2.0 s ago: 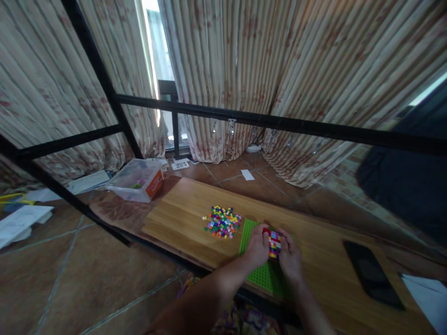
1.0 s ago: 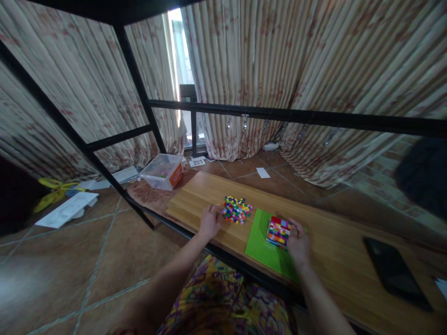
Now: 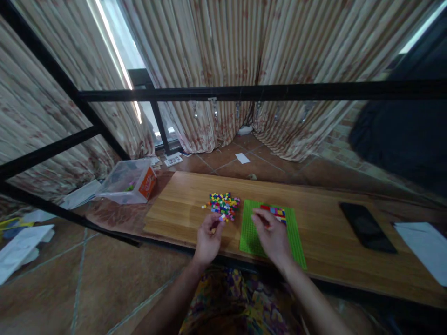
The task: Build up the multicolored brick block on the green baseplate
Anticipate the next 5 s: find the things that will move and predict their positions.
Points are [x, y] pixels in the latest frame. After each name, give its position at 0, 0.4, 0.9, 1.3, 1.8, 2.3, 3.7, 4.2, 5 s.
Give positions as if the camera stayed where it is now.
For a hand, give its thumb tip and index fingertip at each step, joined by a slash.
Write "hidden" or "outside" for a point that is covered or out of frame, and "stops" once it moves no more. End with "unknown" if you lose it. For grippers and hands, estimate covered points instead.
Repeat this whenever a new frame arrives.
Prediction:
small white brick: [221, 220] [247, 225] [263, 220] [273, 205] [263, 206] [262, 205] hidden hidden hidden
small white brick: hidden hidden hidden [261, 211] [254, 222] [254, 222] [252, 220] [267, 205] [263, 205]
left hand: [224, 223]/[223, 218] [248, 229]/[246, 230] [264, 221]/[262, 224] [262, 212]/[261, 216] [253, 223]/[253, 225] [252, 223]/[252, 225] stops
right hand: [256, 218]/[253, 213] [251, 227]/[247, 229] [266, 222]/[261, 224] [274, 207]/[270, 207] [263, 205]/[262, 207] [263, 204]/[261, 209] [254, 218]/[250, 222] [269, 204]/[267, 206] [264, 204]/[263, 209]

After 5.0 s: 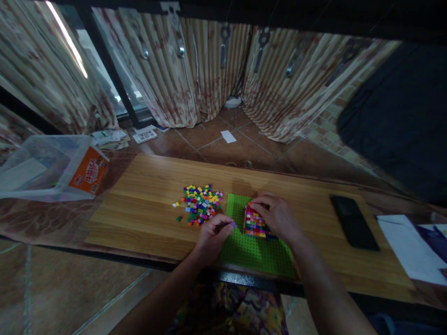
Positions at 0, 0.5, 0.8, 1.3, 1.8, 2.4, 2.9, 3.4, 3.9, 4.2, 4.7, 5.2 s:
small purple brick: [233, 224] [234, 226] [234, 226] [234, 225] [263, 207] [254, 204] [252, 204] [253, 203] [253, 203] [252, 203] hidden hidden
left hand: [235, 227]/[234, 227] [235, 227]/[234, 227] [235, 227]/[234, 225] [235, 229]/[233, 226] [235, 228]/[235, 226] [239, 216]/[241, 209] [250, 204]/[255, 205] [247, 201]/[254, 200] [251, 202]/[255, 205] [251, 202]/[255, 205] [249, 198]/[254, 202] [259, 203]/[257, 212]
right hand: [251, 203]/[249, 209] [253, 206]/[250, 205] [259, 216]/[254, 212] [235, 228]/[234, 228] [267, 207]/[263, 208] [258, 203]/[255, 208] [257, 204]/[254, 208] [258, 205]/[253, 204] [256, 205]/[250, 206] [256, 205]/[249, 206] [272, 202]/[263, 197] [268, 206]/[259, 203]

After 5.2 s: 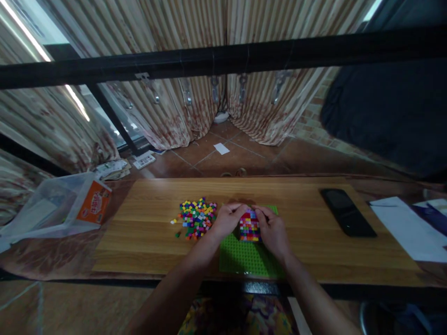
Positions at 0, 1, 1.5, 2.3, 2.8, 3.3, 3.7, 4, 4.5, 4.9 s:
small light blue brick: hidden hidden [183, 228] [235, 238] [248, 214] [247, 211] [248, 211] [249, 211] [249, 211] hidden
left hand: [248, 207]/[249, 217] [172, 243]/[174, 233] [176, 246]/[178, 233] [184, 234]/[185, 223] [231, 218]/[233, 208] [243, 211]/[247, 206] [246, 211]/[250, 206] [246, 211]/[250, 208] [246, 212]/[250, 209] [234, 209]/[237, 204]
right hand: [257, 210]/[250, 208] [216, 241]/[212, 235] [184, 229]/[182, 228] [238, 241]/[233, 236] [252, 214]/[247, 214] [250, 213]/[247, 213] [251, 213]/[248, 211] [253, 211]/[250, 211] [251, 210]/[249, 213] [266, 211]/[262, 209]

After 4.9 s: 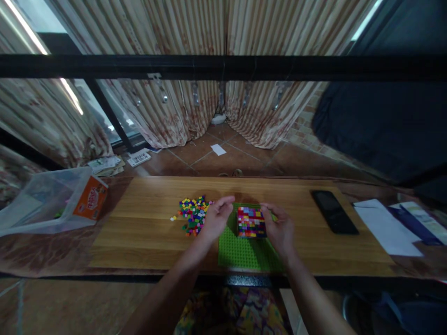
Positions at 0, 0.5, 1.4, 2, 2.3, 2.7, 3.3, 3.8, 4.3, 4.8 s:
small dark brick: hidden hidden [194, 231] [189, 230] [192, 231] [193, 233] [247, 215] [240, 212] [241, 211] hidden
left hand: [233, 208]/[236, 202] [184, 241]/[187, 234] [187, 238]/[187, 223] [190, 238]/[189, 224] [193, 236]/[192, 228] [193, 235]/[192, 231] [197, 230]/[198, 228] stops
right hand: [263, 209]/[259, 208] [239, 246]/[234, 241] [199, 233]/[194, 231] [195, 233]/[189, 232] [195, 235]/[190, 233] [198, 234]/[193, 233] [249, 216]/[246, 216] [242, 212]/[240, 214] [243, 212]/[243, 213] [243, 207]/[242, 207]

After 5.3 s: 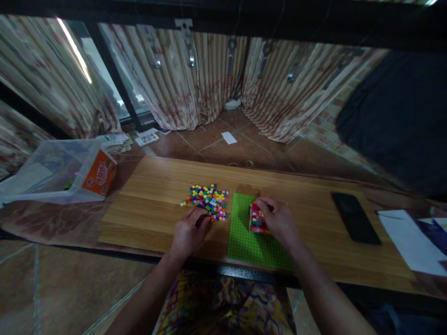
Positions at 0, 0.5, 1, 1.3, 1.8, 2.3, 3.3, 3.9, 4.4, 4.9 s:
small lavender brick: hidden hidden hidden hidden hidden [209, 204] [239, 226] [254, 207] [254, 204] hidden
left hand: [209, 219]/[209, 216] [206, 216]/[208, 213] [216, 205]/[223, 200] [212, 208]/[218, 207] [200, 212]/[200, 202] [209, 222]/[198, 196] [238, 227]/[238, 228] [251, 209]/[259, 206] [247, 216]/[259, 202] [250, 217]/[258, 202]
right hand: [258, 202]/[255, 204] [264, 200]/[259, 200] [275, 211]/[269, 209] [245, 219]/[238, 217] [215, 203]/[212, 204] [212, 205]/[211, 206] [243, 225]/[239, 226] [259, 211]/[253, 208] [259, 208]/[253, 207] [263, 201]/[261, 197]

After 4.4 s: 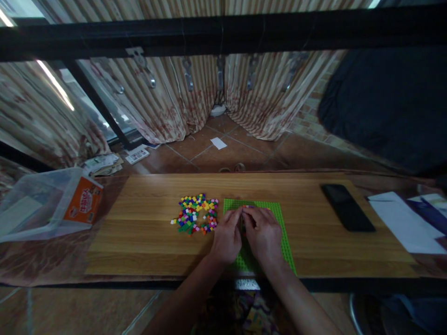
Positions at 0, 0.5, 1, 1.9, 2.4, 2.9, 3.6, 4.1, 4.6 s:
small white brick: hidden hidden hidden hidden hidden hidden [196, 222] [204, 236] [224, 243]
small dark blue brick: hidden hidden hidden hidden hidden hidden hidden [199, 237] [219, 244]
left hand: [237, 224]/[246, 207] [240, 224]/[246, 208] [241, 225]/[246, 207] [240, 234]/[247, 210] [243, 238]/[246, 213] [173, 231]/[177, 218] [174, 233]/[176, 221] [202, 242]/[203, 238] [224, 248]/[223, 251]
right hand: [247, 214]/[242, 213] [250, 206]/[249, 201] [245, 206]/[242, 207] [247, 210]/[245, 205] [244, 212]/[244, 208] [213, 223]/[208, 221] [197, 224]/[193, 223] [205, 241]/[203, 237] [226, 248]/[223, 250]

